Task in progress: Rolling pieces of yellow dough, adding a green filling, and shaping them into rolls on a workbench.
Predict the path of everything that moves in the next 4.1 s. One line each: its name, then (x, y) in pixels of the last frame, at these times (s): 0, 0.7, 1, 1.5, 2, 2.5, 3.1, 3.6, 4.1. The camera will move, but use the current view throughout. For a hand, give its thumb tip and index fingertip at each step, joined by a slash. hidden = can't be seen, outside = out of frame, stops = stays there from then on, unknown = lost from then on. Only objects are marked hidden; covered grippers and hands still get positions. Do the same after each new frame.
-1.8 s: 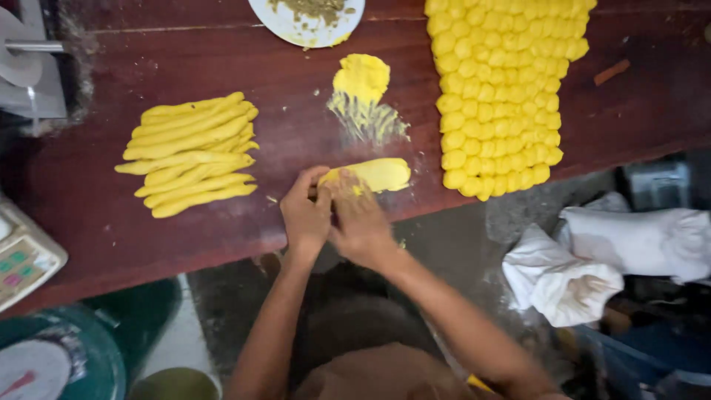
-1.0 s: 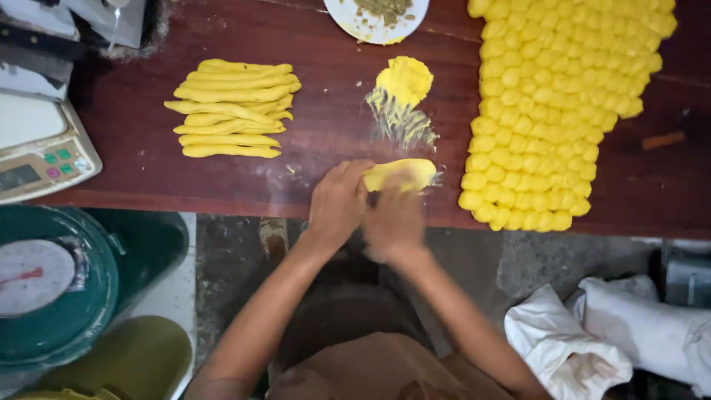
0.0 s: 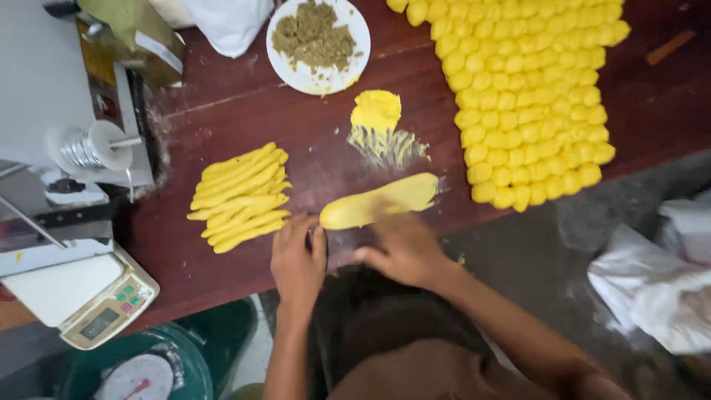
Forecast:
yellow dough piece: (378, 202) (382, 200) (380, 201) (386, 217) (386, 217) (386, 217) (386, 217) (386, 217) (382, 201)
left hand: (319, 229)/(316, 221) (299, 250)/(300, 243) (303, 257)/(303, 247) (292, 286)/(286, 274) (257, 303)/(254, 293) (192, 289)/(184, 275) (204, 301)/(198, 288) (321, 317)/(312, 306) (325, 292)/(315, 277)
right hand: (354, 259)/(367, 219) (320, 279)/(334, 212) (321, 265)/(334, 211) (333, 221)/(336, 171) (290, 107)/(315, 46) (286, 112)/(312, 79) (293, 114)/(313, 73) (393, 71)/(352, 104) (377, 239)/(358, 212)

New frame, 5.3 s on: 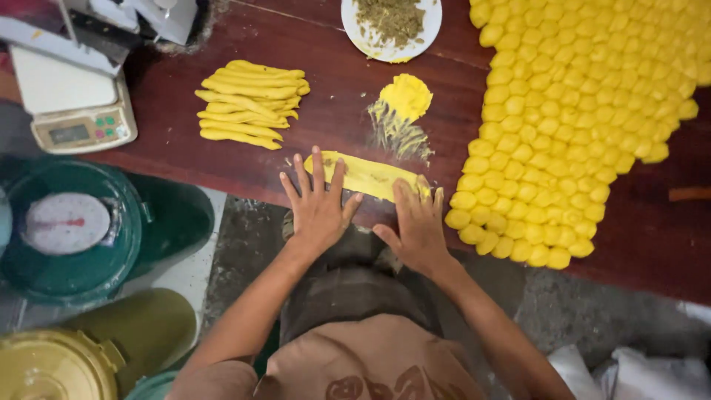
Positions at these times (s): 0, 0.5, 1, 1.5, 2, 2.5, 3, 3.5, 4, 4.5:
yellow dough piece: (367, 178) (368, 180) (372, 179) (375, 180) (359, 184) (367, 184) (358, 184) (350, 192) (345, 186) (351, 184)
left hand: (360, 197)/(341, 164) (350, 206)/(354, 167) (344, 207)/(341, 178) (343, 194)/(340, 157) (310, 187)/(312, 158) (319, 171)/(318, 168) (324, 184)/(321, 163) (353, 174)/(354, 120) (334, 196)/(341, 165) (345, 186)/(353, 149)
right hand: (370, 229)/(392, 183) (347, 233)/(369, 190) (372, 230)/(389, 194) (378, 228)/(394, 195) (399, 203)/(403, 189) (404, 195)/(412, 193) (392, 196)/(412, 169) (351, 172)/(383, 122) (337, 210)/(355, 172) (345, 186)/(363, 136)

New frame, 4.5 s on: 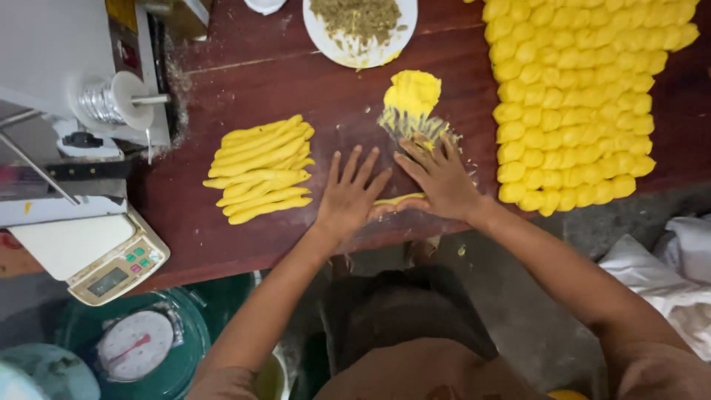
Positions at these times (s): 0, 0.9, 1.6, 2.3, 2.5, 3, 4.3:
yellow dough piece: (394, 201) (416, 220) (293, 114) (233, 127) (246, 117) stops
left hand: (396, 211)/(389, 171) (403, 249)/(396, 225) (282, 144)/(280, 112) (300, 127)/(289, 112) (380, 136)/(379, 116) (506, 133)/(495, 123) (422, 165)/(439, 194)
right hand: (397, 212)/(396, 156) (437, 224)/(438, 212) (299, 125)/(289, 111) (515, 169)/(546, 126) (560, 162)/(591, 120) (557, 148)/(555, 132) (436, 187)/(446, 193)

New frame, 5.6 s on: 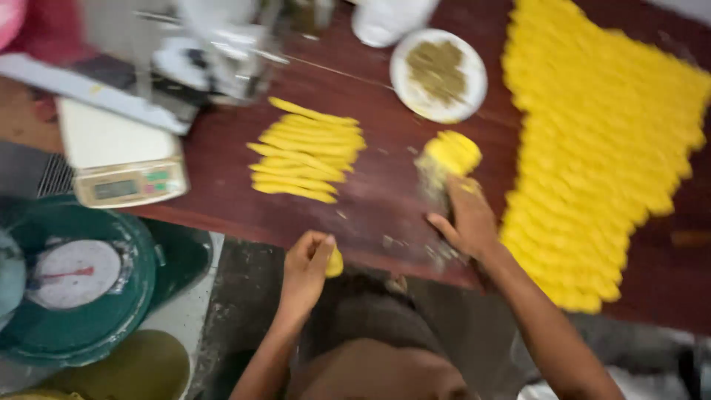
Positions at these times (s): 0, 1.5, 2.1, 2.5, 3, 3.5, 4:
yellow dough piece: (333, 262) (442, 226) (408, 215) (408, 216) (425, 222) (407, 228) (411, 204)
left hand: (333, 242)/(338, 250) (419, 229)/(423, 215) (378, 218)/(387, 212) (368, 223)/(376, 211) (377, 225)/(387, 216) (350, 208)/(355, 201) (314, 204)/(321, 192)
right hand: (431, 219)/(451, 180) (387, 264)/(419, 230) (378, 251)/(408, 226) (347, 249)/(373, 214) (362, 249)/(404, 220) (319, 261)/(339, 219) (351, 228)/(386, 195)

